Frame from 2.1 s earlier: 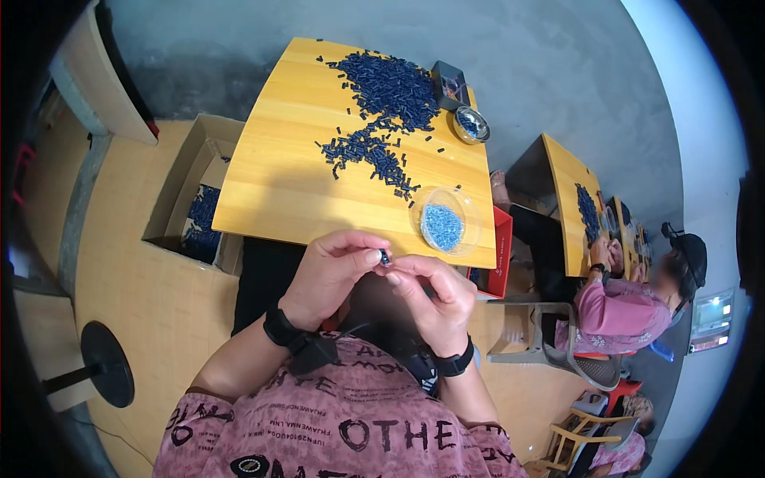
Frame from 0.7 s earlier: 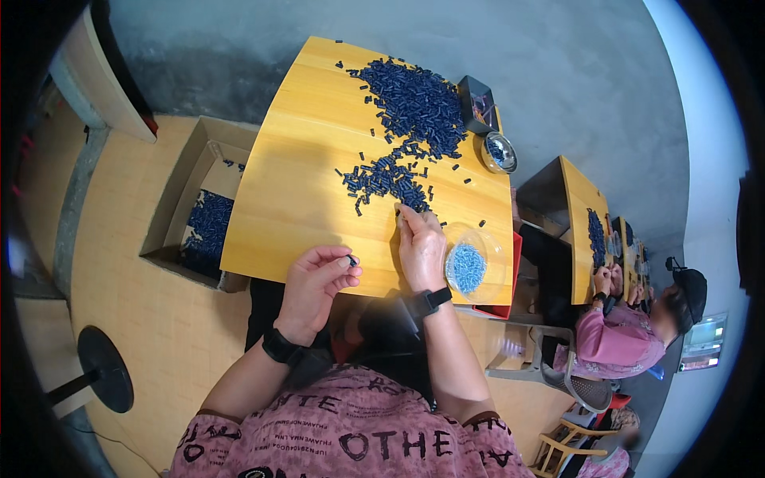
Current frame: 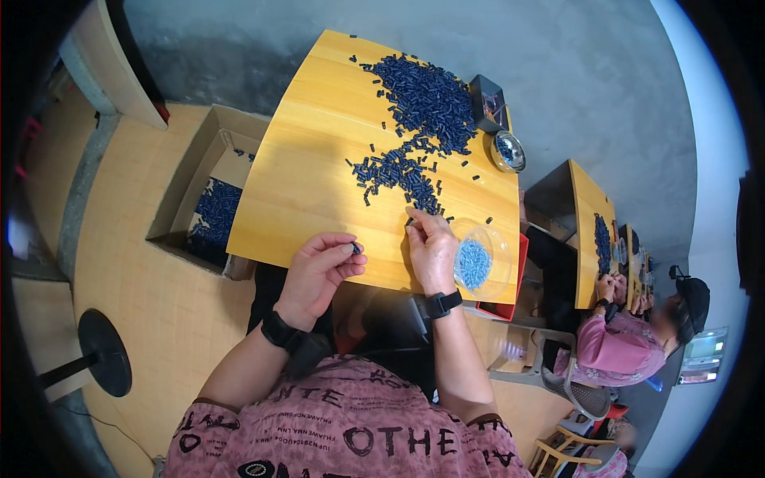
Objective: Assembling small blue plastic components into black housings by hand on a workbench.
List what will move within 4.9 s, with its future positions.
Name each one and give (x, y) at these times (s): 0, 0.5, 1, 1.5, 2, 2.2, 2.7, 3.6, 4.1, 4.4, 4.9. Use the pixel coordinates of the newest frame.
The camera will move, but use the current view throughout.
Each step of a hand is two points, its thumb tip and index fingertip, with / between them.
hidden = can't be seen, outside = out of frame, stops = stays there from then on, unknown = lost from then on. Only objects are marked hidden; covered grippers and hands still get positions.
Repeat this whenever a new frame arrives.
small black plastic housing: (356, 249) (366, 248) (419, 293) (440, 323) (443, 333) (439, 334) (433, 335) (386, 254) hidden hidden hidden
small black plastic cap piece: (409, 221) (399, 238) (425, 308) (441, 332) (444, 344) (441, 344) (435, 343) (391, 256) hidden hidden hidden
left hand: (344, 247)/(350, 238) (354, 247)/(358, 238) (405, 292)/(412, 279) (426, 319)/(435, 308) (433, 331)/(439, 324) (430, 331)/(436, 324) (425, 330)/(431, 325) (383, 254)/(390, 240) stops
right hand: (413, 229)/(411, 217) (408, 246)/(410, 239) (429, 319)/(427, 309) (442, 343)/(449, 335) (449, 351)/(458, 349) (444, 348)/(456, 348) (437, 344)/(450, 344) (394, 260)/(396, 258) (388, 257)/(397, 260) stops

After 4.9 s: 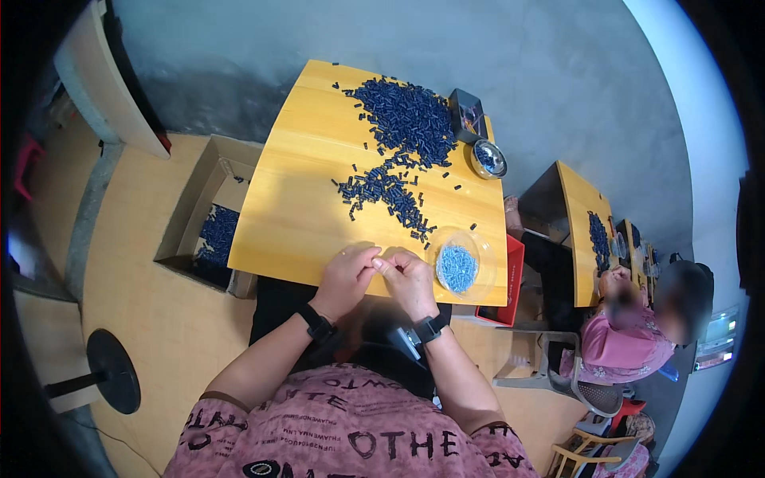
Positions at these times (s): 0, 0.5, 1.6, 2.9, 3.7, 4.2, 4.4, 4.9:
small black plastic housing: hidden hidden (368, 248) (405, 267) (413, 277) (422, 286) (418, 284) (408, 285)
tiny light blue component: hidden hidden hidden hidden hidden (445, 298) (434, 301) (424, 295)
left hand: (372, 267)/(376, 250) (246, 243)/(243, 233) (366, 253)/(373, 245) (400, 262)/(406, 261) (405, 272)/(415, 269) (412, 283)/(426, 278) (409, 282)/(421, 276) (400, 280)/(414, 276)
right hand: (378, 264)/(386, 267) (393, 247)/(390, 240) (378, 253)/(379, 250) (443, 252)/(445, 252) (470, 263)/(469, 256) (450, 300)/(447, 285) (438, 305)/(445, 286) (428, 306)/(441, 294)

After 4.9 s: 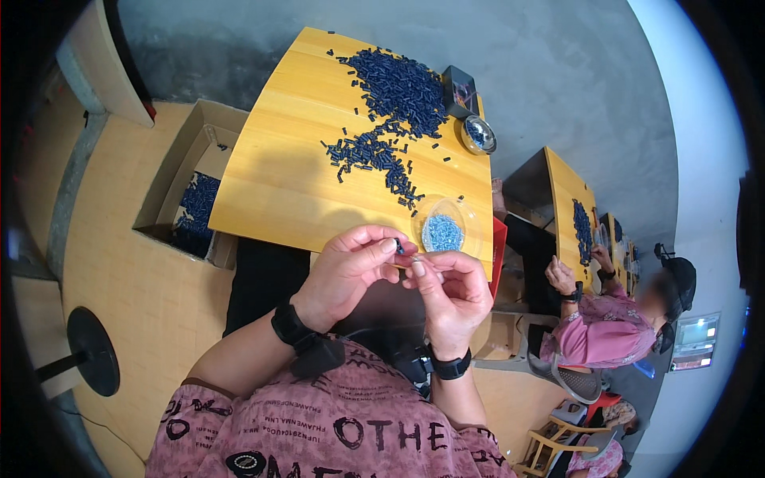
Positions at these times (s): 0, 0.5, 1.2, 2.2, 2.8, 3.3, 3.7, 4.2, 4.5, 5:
small black plastic housing: (398, 247) (394, 255) (394, 264) (392, 272) (391, 273) (352, 255) (313, 219) (315, 216) (336, 219) (389, 256)
tiny light blue component: (415, 257) (409, 259) (398, 268) hidden hidden hidden hidden hidden hidden hidden
small black plastic cap piece: hidden hidden hidden hidden hidden hidden hidden (339, 187) (361, 236) (393, 274)
left hand: (390, 241)/(404, 238) (386, 247)/(397, 244) (386, 252)/(390, 257) (385, 268)/(398, 260) (383, 267)/(388, 264) (342, 247)/(347, 243) (303, 217)/(307, 212) (305, 214)/(310, 209) (324, 218)/(329, 209) (375, 251)/(383, 241)
right hand: (419, 269)/(432, 257) (415, 265)/(425, 257) (407, 272)/(412, 268) (396, 284)/(405, 270) (395, 283)/(403, 274) (362, 257)/(359, 245) (351, 196)/(353, 188) (345, 190)/(350, 192) (367, 243)/(368, 237) (398, 289)/(402, 281)

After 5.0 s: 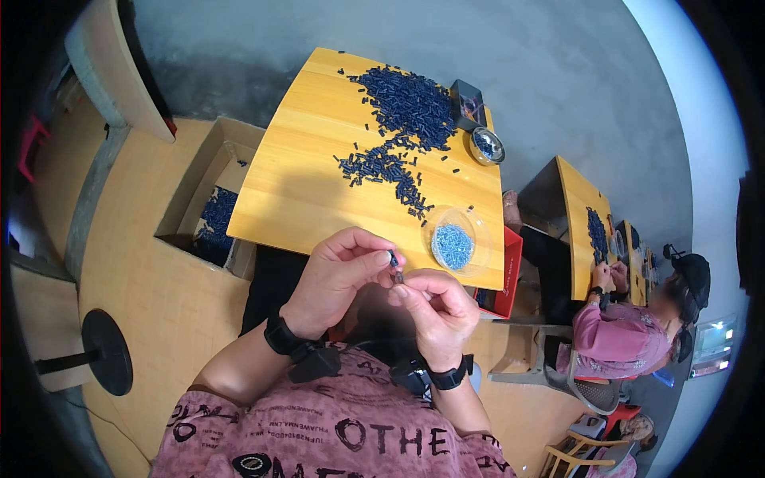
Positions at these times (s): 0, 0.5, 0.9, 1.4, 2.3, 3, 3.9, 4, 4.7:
small black plastic housing: (393, 259) (411, 273) (417, 279) (424, 288) (426, 292) (425, 288) (422, 300) (424, 299) (430, 297)
small black plastic cap piece: (398, 277) (417, 288) (422, 292) (427, 300) (429, 304) (430, 300) (423, 311) (425, 309) (435, 306)
left hand: (380, 255)/(388, 246) (399, 272)/(408, 262) (404, 278)/(413, 268) (415, 287)/(418, 281) (417, 292)/(416, 285) (414, 287)/(415, 279) (416, 297)/(415, 290) (417, 299)/(417, 292) (419, 296)/(425, 292)
right hand: (402, 291)/(407, 284) (419, 298)/(423, 287) (424, 302)/(430, 294) (426, 307)/(435, 305) (428, 308)/(437, 308) (427, 307)/(438, 305) (414, 316)/(432, 313) (414, 315)/(436, 312) (421, 311)/(445, 309)

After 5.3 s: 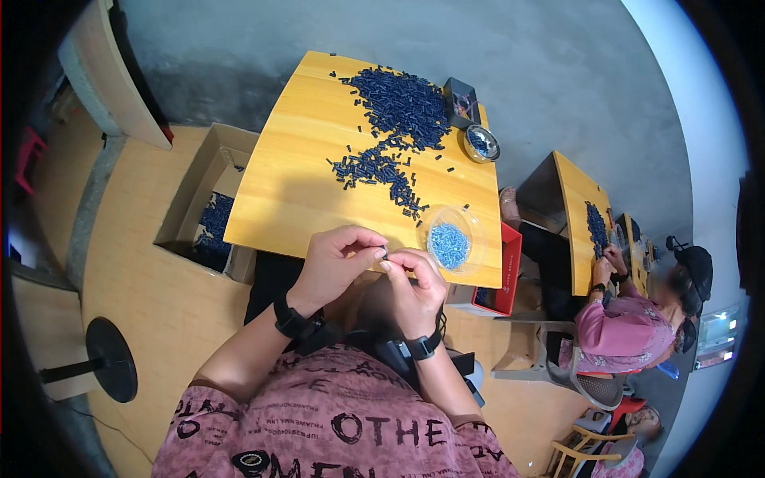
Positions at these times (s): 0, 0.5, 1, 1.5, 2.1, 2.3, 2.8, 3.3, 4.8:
small black plastic housing: (385, 255) (361, 233) hidden hidden (359, 243) (358, 247) (361, 244) (355, 242) hidden
small black plastic cap piece: (386, 259) hidden hidden hidden (365, 241) (365, 244) (366, 245) (360, 244) hidden
left hand: (377, 254)/(381, 242) (358, 235)/(359, 225) (359, 243)/(360, 233) (362, 245)/(369, 234) (360, 246)/(363, 225) (350, 247)/(352, 229) (351, 247)/(351, 241) (356, 245)/(355, 237) (358, 244)/(353, 244)
right hand: (386, 263)/(395, 258) (364, 243)/(368, 237) (363, 243)/(373, 242) (368, 247)/(378, 244) (371, 254)/(373, 239) (371, 253)/(372, 239) (371, 252)/(373, 243) (370, 248)/(366, 240) (360, 247)/(364, 245)

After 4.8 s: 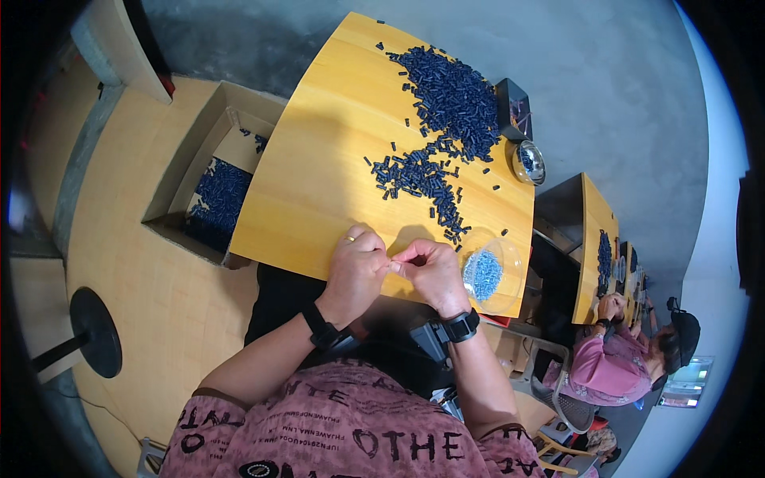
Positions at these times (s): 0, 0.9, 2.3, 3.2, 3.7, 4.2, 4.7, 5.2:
handful of black plastic parts: hidden hidden hidden (478, 148) (472, 134) (467, 123) (469, 119) (432, 166)
left hand: (391, 264)/(386, 265) (387, 265)/(393, 257) (211, 192)/(198, 169) (401, 189)/(403, 148) (421, 212)/(418, 151) (422, 215)/(418, 158) (423, 215)/(417, 159) (390, 182)/(407, 142)
right hand: (391, 265)/(396, 263) (404, 264)/(401, 256) (414, 276)/(429, 248) (428, 199)/(456, 170) (439, 124)/(475, 117) (444, 115)/(465, 117) (457, 115)/(466, 124) (405, 179)/(417, 184)

